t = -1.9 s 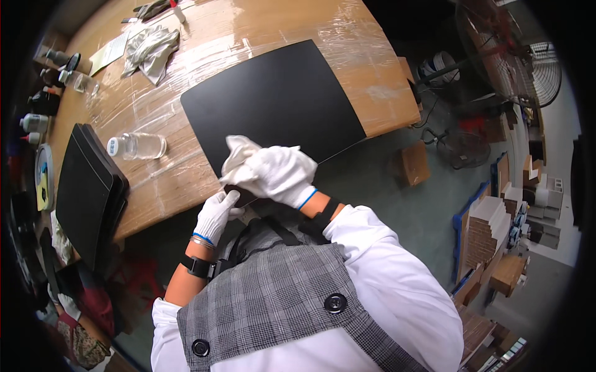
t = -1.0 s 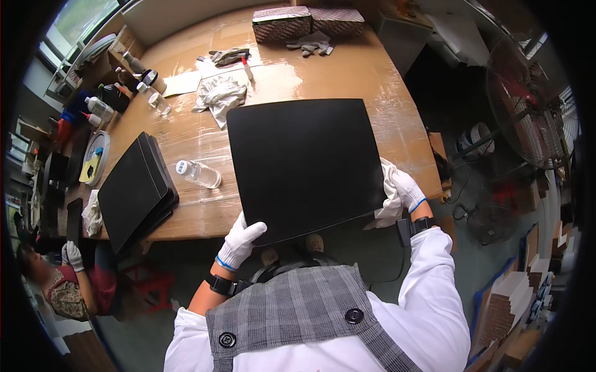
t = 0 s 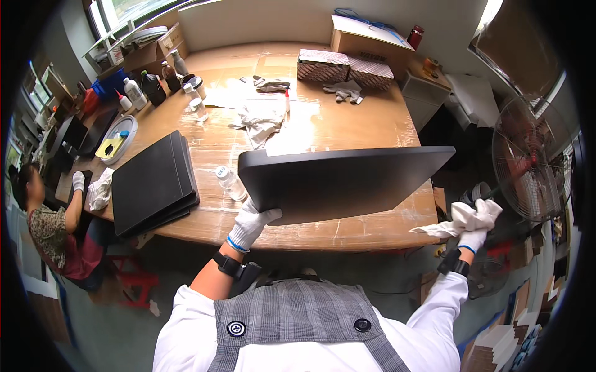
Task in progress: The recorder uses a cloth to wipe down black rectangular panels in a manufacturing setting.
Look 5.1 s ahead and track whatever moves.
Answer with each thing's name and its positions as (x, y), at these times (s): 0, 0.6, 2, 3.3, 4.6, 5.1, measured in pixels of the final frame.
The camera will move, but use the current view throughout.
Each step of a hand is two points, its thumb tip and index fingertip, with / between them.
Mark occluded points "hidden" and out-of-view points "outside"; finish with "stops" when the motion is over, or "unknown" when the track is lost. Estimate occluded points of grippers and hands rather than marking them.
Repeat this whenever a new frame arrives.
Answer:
black rectangular panel: (340, 181) (396, 194) (349, 241) (170, 270) (85, 169) (76, 141)
white wiping cloth: (463, 219) (305, 190) (411, 217) (331, 211) (166, 208) (162, 193)
left hand: (279, 212)/(277, 192) (291, 205)/(283, 183) (286, 234)/(288, 224) (129, 329)/(122, 288) (79, 225)/(80, 218) (73, 176)/(71, 174)
right hand: (485, 209)/(481, 197) (298, 200)/(297, 186) (406, 211)/(399, 215) (216, 213)/(212, 211) (157, 186)/(162, 185) (161, 200)/(165, 191)

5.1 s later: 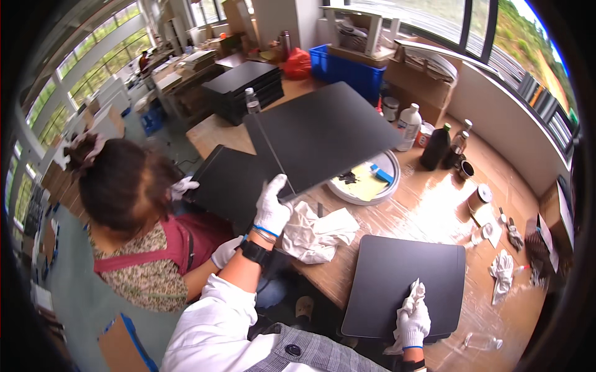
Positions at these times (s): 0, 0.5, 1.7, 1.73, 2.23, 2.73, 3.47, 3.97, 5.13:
black rectangular panel: (321, 135) (296, 123) (305, 122) (306, 121) (321, 126) (321, 126) (321, 126) (321, 126) hidden
black rectangular panel: (405, 284) (405, 284) (405, 284) (405, 284) (405, 284) (405, 291) (397, 287) (387, 313) outside
white wiping cloth: (412, 302) (416, 303) (418, 303) (418, 304) (419, 305) (434, 321) (429, 329) (418, 347) hidden
left hand: (286, 186)/(281, 177) (281, 146)/(274, 146) (291, 141)/(282, 143) (293, 142)/(283, 145) (341, 207)/(342, 202) (348, 287)/(347, 283) (340, 271)/(329, 277) (333, 345)/(324, 319) outside
right hand: (407, 309)/(415, 302) (407, 309)/(413, 307) (412, 309)/(423, 292) (413, 310)/(423, 294) (412, 310)/(421, 301) (443, 304)/(448, 302) (442, 317)/(436, 314) (431, 332)/(426, 330) unknown

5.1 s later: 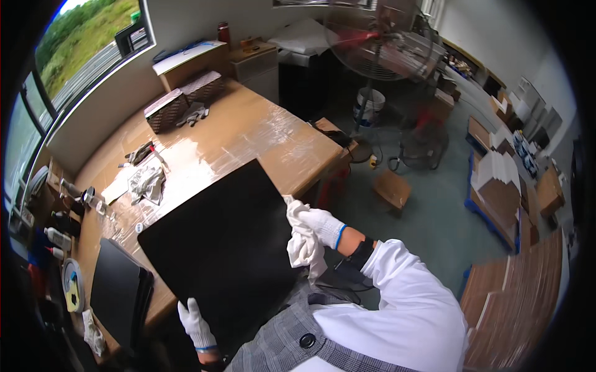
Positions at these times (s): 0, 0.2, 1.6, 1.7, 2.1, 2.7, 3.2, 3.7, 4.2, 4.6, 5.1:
black rectangular panel: (228, 251) (243, 209) (236, 199) stops
white wiping cloth: (303, 240) (311, 192) (256, 246) (250, 186) (215, 246) (222, 230) (270, 165) (253, 158) (256, 157) (253, 152) (258, 155)
left hand: (188, 305)/(185, 298) (203, 250)/(208, 255) (212, 242)/(202, 235) (207, 242)/(198, 234) (206, 244)/(197, 237) (204, 226)/(193, 218) (207, 225)/(195, 218) unknown
right hand: (291, 221)/(289, 223) (308, 168)/(300, 164) (268, 231)/(256, 239) (244, 172)/(236, 175) (237, 242)/(219, 232) (245, 233)/(232, 226) (287, 175)/(275, 168) (260, 173)/(254, 161) (261, 165)/(258, 161) (263, 164)/(258, 159) (268, 164)/(264, 162)

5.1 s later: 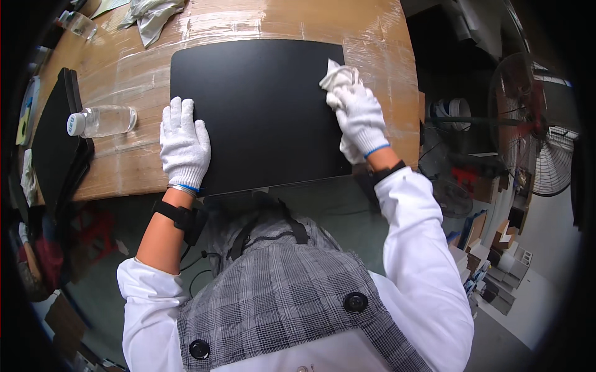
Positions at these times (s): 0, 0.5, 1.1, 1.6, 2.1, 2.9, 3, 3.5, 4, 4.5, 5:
white wiping cloth: (340, 82) (346, 155) (347, 160) (362, 143) (364, 144) (366, 146) (359, 148) (360, 142) (367, 138) (360, 140) (361, 153)
right hand: (340, 104)/(339, 97) (347, 179)/(341, 168) (352, 183)/(349, 175) (348, 159)/(357, 152) (351, 156)/(353, 157) (347, 159)/(349, 160) (348, 163)/(353, 162) (349, 159)/(353, 150) (349, 151)/(352, 152) (349, 160)/(351, 156) (342, 165)/(347, 165)

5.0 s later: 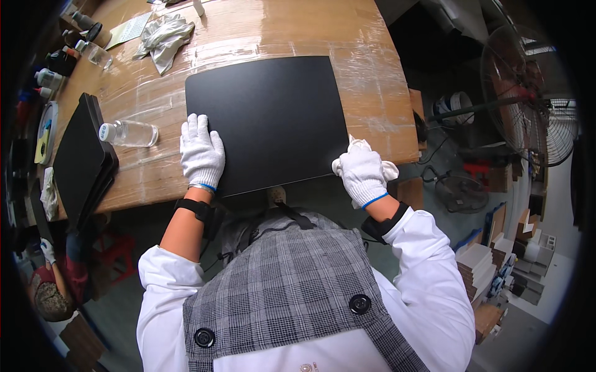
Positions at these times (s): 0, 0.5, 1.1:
white wiping cloth: (361, 151) (367, 150) (285, 120)
right hand: (346, 164)/(351, 164) (346, 162)/(352, 164) (297, 158)/(296, 134)

